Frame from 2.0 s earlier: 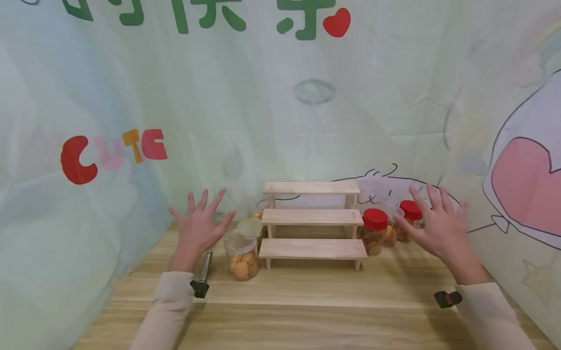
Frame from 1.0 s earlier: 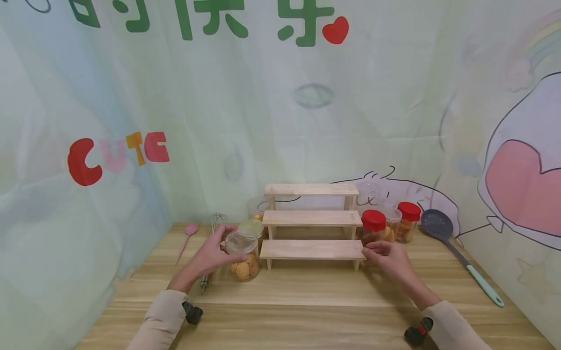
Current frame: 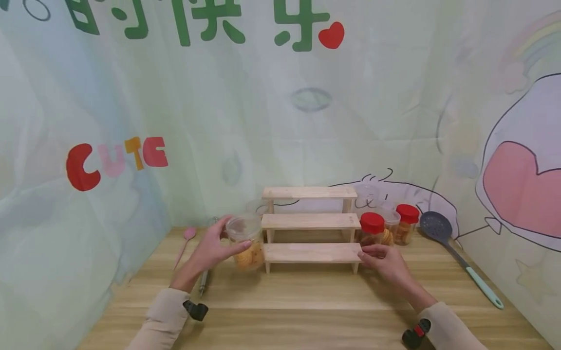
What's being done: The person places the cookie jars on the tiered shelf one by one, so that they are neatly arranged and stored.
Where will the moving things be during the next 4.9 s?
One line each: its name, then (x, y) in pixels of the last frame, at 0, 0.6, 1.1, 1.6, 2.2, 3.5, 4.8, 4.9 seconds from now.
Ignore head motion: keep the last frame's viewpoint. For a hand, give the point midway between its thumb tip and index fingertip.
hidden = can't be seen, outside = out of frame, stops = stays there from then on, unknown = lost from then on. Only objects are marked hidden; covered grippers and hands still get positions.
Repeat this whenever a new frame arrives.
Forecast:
wide clear cookie jar: (246, 242) (285, 214) (309, 187) (326, 176) (331, 175) (337, 174) stops
left hand: (238, 231) (275, 203) (298, 176) (315, 166) (316, 182) (323, 188) (261, 201) (253, 204)

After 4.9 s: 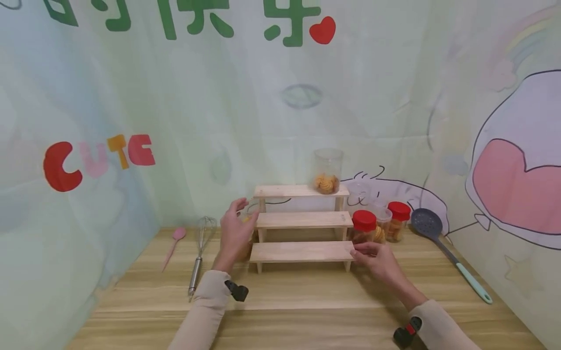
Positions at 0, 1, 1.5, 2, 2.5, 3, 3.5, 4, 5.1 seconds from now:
gold-lidded cookie jar: hidden (241, 241) (232, 236) (222, 207) (236, 177) (274, 173) (296, 175) stops
left hand: (243, 203) (236, 234) (226, 226) (215, 199) (229, 170) (265, 166) (286, 168) (286, 174) (275, 185)

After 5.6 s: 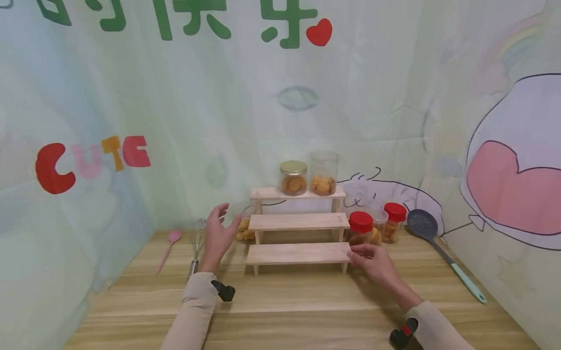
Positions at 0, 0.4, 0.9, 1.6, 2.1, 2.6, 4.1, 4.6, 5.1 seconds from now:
clear jar of yellow cookies: (246, 225) (246, 225) (246, 223) (241, 224) (234, 216) (228, 184) (266, 176) stops
left hand: (226, 208) (227, 210) (232, 206) (230, 211) (223, 201) (219, 171) (255, 161) (247, 182) (241, 218)

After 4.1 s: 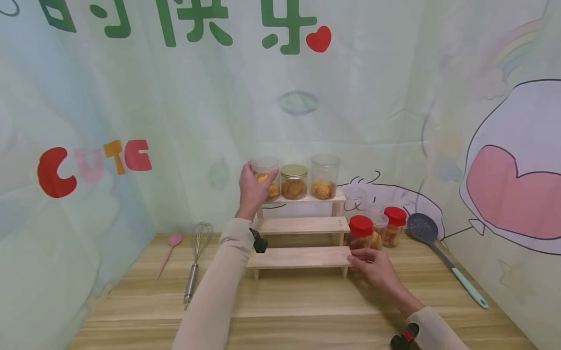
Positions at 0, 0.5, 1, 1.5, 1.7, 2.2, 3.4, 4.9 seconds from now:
red-lidded cookie jar: (359, 235) (359, 235) (359, 235) (359, 235) (359, 235) (360, 238) (364, 222) (318, 205)
left hand: (256, 165) (248, 186) (241, 222) (243, 242) (242, 246) stops
right hand: (338, 255) (337, 254) (337, 254) (338, 253) (342, 245) (350, 220) (351, 203) (307, 183)

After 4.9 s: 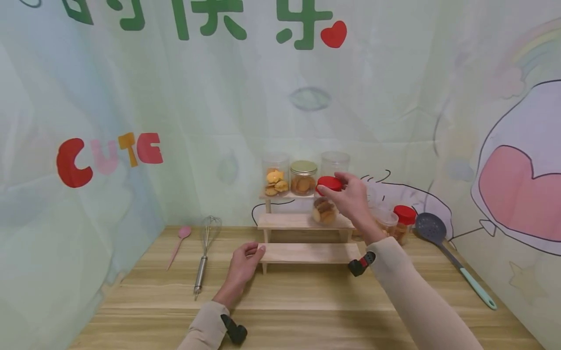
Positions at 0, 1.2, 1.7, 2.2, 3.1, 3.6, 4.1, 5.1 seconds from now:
red-lidded cookie jar: (327, 201) (292, 202) stops
small clear-lidded cookie jar: (386, 227) (386, 227) (386, 227) (386, 227) (386, 227) (381, 230) (380, 228) (379, 216)
right hand: (317, 180) (278, 182) (290, 182) (337, 188) (378, 207) (374, 213) (369, 216) (369, 195)

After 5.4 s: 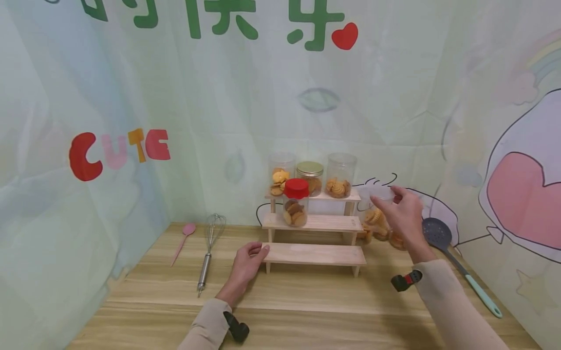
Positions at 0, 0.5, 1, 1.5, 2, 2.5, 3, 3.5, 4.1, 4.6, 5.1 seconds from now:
small clear-lidded cookie jar: (378, 208) (354, 203) (331, 203) (320, 204) stops
right hand: (369, 191) (345, 189) (322, 187) (309, 187) (308, 187) (317, 190) (362, 186) (393, 196) (397, 212) (395, 218) (396, 217)

